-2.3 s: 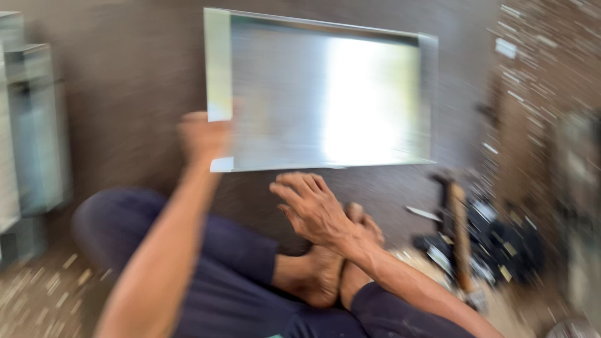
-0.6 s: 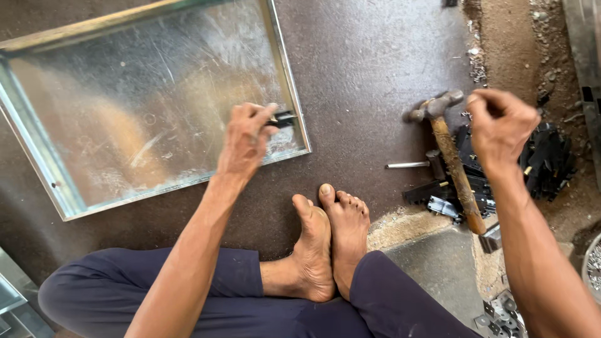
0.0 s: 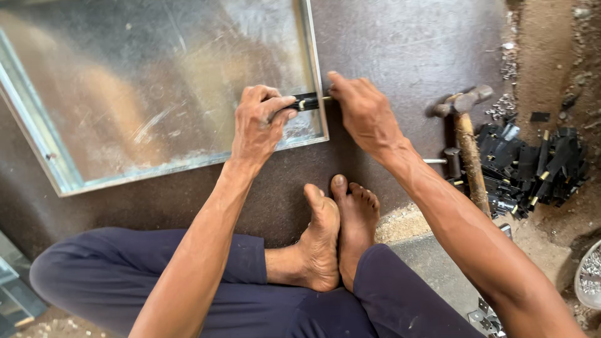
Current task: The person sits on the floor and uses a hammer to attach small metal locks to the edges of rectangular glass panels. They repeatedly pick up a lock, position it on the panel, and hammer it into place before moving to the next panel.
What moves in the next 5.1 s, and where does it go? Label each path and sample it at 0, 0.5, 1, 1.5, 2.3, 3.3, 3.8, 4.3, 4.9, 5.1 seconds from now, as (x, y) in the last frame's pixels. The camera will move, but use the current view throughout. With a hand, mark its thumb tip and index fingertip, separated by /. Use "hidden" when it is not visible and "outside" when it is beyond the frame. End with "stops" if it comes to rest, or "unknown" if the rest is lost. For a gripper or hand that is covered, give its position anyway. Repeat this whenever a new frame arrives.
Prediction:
wooden-handled ball-peen hammer: (471, 155) (471, 155) (463, 145) (403, 145) (445, 130) (533, 137) (377, 140) (539, 180) (409, 166) (395, 177)
black sliding bolt latch: (304, 101) (307, 103) (315, 95) (305, 98) (305, 99) (308, 110) stops
thick dark cylindrical punch: (454, 162) (454, 162) (454, 162) (454, 162) (454, 162) (454, 162) (454, 162) (393, 124) (294, 60) (314, 80)
thin silver rod punch: (433, 161) (433, 161) (433, 161) (433, 161) (433, 161) (328, 83) hidden hidden hidden hidden
short gray pointed punch: (269, 118) (275, 115) (280, 111) (279, 108) hidden (293, 114) hidden hidden hidden hidden
left hand: (296, 114)/(295, 99) (299, 114)/(296, 100) (303, 108)/(300, 97) (299, 106)/(294, 102) (305, 110)/(305, 97) (314, 97)/(320, 79) (311, 96)/(320, 88) (442, 170)/(454, 166) (300, 75)/(300, 60) (310, 93)/(313, 77)
right hand: (336, 94)/(333, 77) (322, 111)/(329, 104) (445, 167)/(480, 151) (398, 186)/(394, 190) (424, 173)/(414, 189) (467, 219)/(441, 228) (398, 187)/(405, 198) (520, 228)/(497, 243) (415, 213)/(408, 231) (402, 220)/(402, 241)

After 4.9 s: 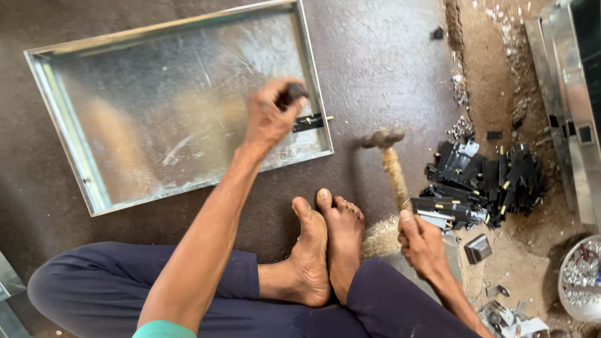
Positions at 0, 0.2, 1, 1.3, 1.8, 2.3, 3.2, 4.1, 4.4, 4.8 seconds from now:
wooden-handled ball-peen hammer: (396, 178) (383, 187) (510, 128) (360, 150) (380, 161) (435, 206) (435, 206) (381, 157) (370, 152) (379, 147)
black sliding bolt latch: (308, 122) (308, 122) (308, 122) (308, 122) (308, 122) (320, 130) (341, 70) (309, 96) stops
thick dark cylindrical punch: (292, 94) (307, 111) (322, 110) (322, 104) (327, 105) (390, 209) stops
short gray pointed punch: hidden hidden hidden hidden hidden (286, 139) (268, 117) hidden hidden hidden
left hand: (303, 99)/(303, 87) (310, 115)/(313, 102) (312, 113)/(321, 104) (312, 109)/(321, 95) (318, 102)/(324, 94) (309, 140)/(304, 129) (306, 124)/(287, 121) (298, 154)/(292, 148) (298, 150)/(294, 145) (298, 148)/(296, 142)
right hand: (405, 216)/(401, 235) (395, 223)/(397, 244) (476, 207)/(447, 211) (372, 186)/(372, 197) (392, 195)/(396, 206) (471, 160)/(471, 168) (326, 129)/(335, 107) (393, 200)/(396, 204) (371, 188)/(376, 197) (382, 189)/(387, 204)

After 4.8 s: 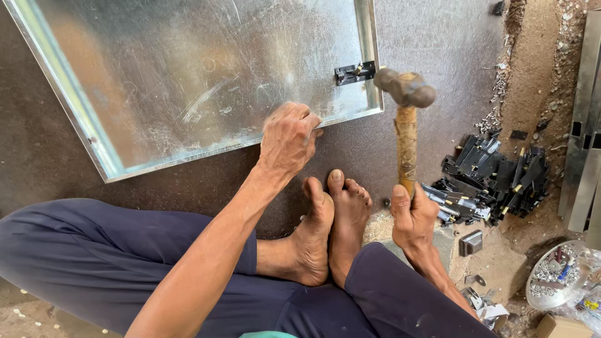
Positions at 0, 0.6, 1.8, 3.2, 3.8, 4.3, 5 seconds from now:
shallow rectangular metal tray: (207, 54) (207, 54) (207, 54) outside (193, 68) stops
wooden-handled ball-peen hammer: (407, 146) (449, 151) (462, 124) hidden (421, 166) stops
black sliding bolt latch: hidden hidden hidden hidden hidden (393, 183) (314, 62)
short gray pointed punch: hidden hidden hidden hidden (268, 163) (267, 128) (266, 75)
left hand: (319, 128)/(319, 121) (341, 52)/(330, 49) (337, 64)/(331, 48) (128, 46)/outside (289, 166)/(272, 150) (370, 163)/(366, 161) (293, 74)/(297, 50)
right hand: (400, 191)/(398, 204) (413, 191)/(405, 195) (433, 188)/(423, 186) (419, 106)/(457, 83) (507, 171)/(524, 162) (406, 212)/(412, 193) (495, 109)/(498, 111)

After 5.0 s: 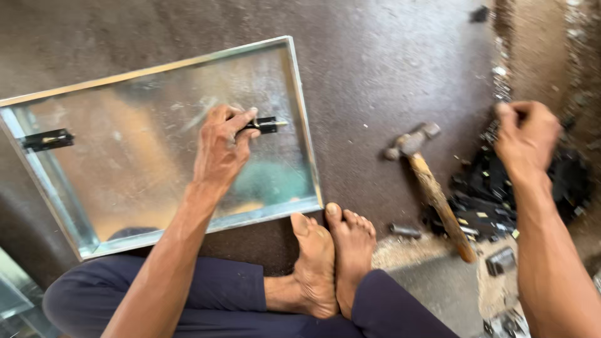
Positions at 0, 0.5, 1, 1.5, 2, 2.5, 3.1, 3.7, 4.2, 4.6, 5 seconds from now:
wooden-handled ball-peen hammer: (432, 191) (432, 191) (432, 191) (432, 191) (423, 172) (348, 117) (494, 130) (550, 157) (406, 149) (548, 126) (383, 90)
black sliding bolt latch: (263, 125) (273, 81) (278, 77) (276, 69) (280, 86) (286, 87) (292, 83) stops
thin silver rod punch: hidden hidden hidden hidden hidden hidden hidden hidden (285, 46) (298, 53) (294, 55)
short gray pointed punch: (232, 139) (243, 104) (239, 103) (242, 93) (250, 103) hidden hidden hidden hidden hidden hidden
left hand: (258, 130)/(257, 109) (270, 83)/(270, 82) (269, 87)/(263, 77) (269, 83)/(263, 73) (277, 93)/(266, 82) (275, 89)/(267, 91) (370, 185)/(378, 177) (450, 224)/(465, 219) (295, 54)/(298, 41) (303, 64)/(305, 49) (296, 59)/(301, 47)
right hand: (506, 107)/(511, 108) (360, 84)/(358, 77) (288, 95)/(302, 83) (309, 112)/(319, 99) (411, 202)/(415, 191) (344, 151)/(357, 160) (473, 182)/(460, 199) (522, 209)/(495, 215) (407, 197)/(399, 212) (411, 159)/(409, 173) (387, 154)/(398, 176)

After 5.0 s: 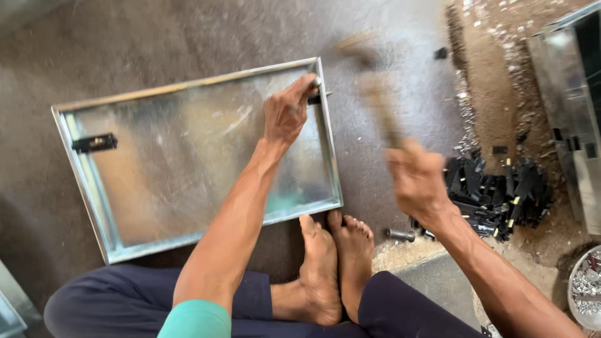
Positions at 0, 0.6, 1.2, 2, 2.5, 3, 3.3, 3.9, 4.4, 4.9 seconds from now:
shallow rectangular metal tray: (205, 160) (205, 160) (205, 160) (205, 160) (205, 160) (205, 160) (205, 160) (198, 144) (214, 165) (214, 165)
wooden-handled ball-peen hammer: (383, 111) (436, 163) (391, 176) (492, 124) (410, 184) (451, 207) (451, 207) (451, 207) (437, 196) (369, 156)
black sliding bolt latch: (95, 143) (95, 143) (95, 143) (95, 143) (95, 143) (95, 143) (95, 143) (74, 145) (110, 166) (110, 166)
black sliding bolt latch: (314, 99) (314, 99) (314, 99) (314, 99) (314, 99) (314, 99) (314, 99) (332, 81) (305, 99) (305, 99)
thick dark cylindrical punch: (400, 234) (354, 159) (309, 86) (319, 85) (324, 111) (393, 195) stops
thin silver rod punch: (315, 83) (424, 195) stops
short gray pointed punch: hidden hidden hidden hidden hidden (283, 183) (262, 247) (220, 197) (274, 236) hidden
left hand: (312, 87)/(316, 79) (397, 245)/(404, 239) (310, 97)/(314, 78) (309, 91)/(316, 77) (314, 109)/(313, 88) (302, 175)/(297, 165) (283, 248)/(272, 238) (273, 185)/(252, 193) (289, 223)/(280, 224) (295, 78)/(281, 59)
right hand: (392, 156)/(400, 177) (439, 197)/(436, 219) (403, 212)/(399, 224) (466, 161)/(439, 163) (419, 210)/(426, 210) (480, 118)/(487, 114) (482, 122)/(482, 126) (336, 136)/(330, 124) (442, 222)/(462, 215) (385, 195)/(382, 197)

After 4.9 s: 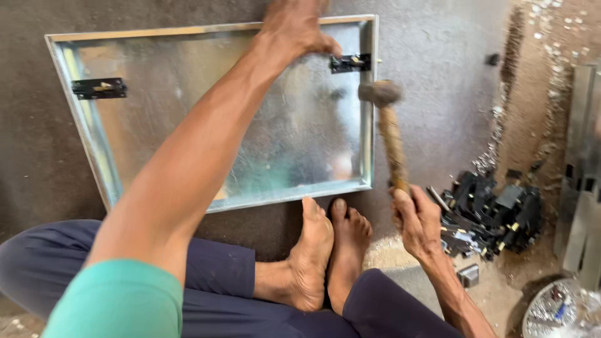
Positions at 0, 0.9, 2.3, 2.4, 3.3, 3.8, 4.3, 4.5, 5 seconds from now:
wooden-handled ball-peen hammer: (393, 146) (413, 140) (508, 185) (456, 174) (384, 141) (411, 139) (416, 171) (458, 182) (431, 126)
black sliding bolt latch: (100, 88) (100, 88) (100, 88) (100, 88) (100, 88) (100, 88) (100, 88) (100, 88) (86, 82)
short gray pointed punch: hidden hidden (349, 64) (332, 53) (309, 1) (324, 8) hidden hidden hidden
left hand: (333, 40)/(322, 13) (336, 64)/(326, 3) (364, 74)/(374, 57) (337, 62)/(338, 56) (338, 38)/(309, 6) (337, 70)/(308, 6) (354, 53)/outside (378, 87)/(346, 56) (302, 28)/(286, 18)
right hand: (401, 190)/(393, 190) (407, 181)/(397, 192) (475, 236)/(461, 238) (441, 224)/(428, 236) (394, 189)/(388, 208) (414, 170)/(402, 187) (418, 215)/(406, 229) (451, 213)/(439, 232) (475, 165)/(483, 131)

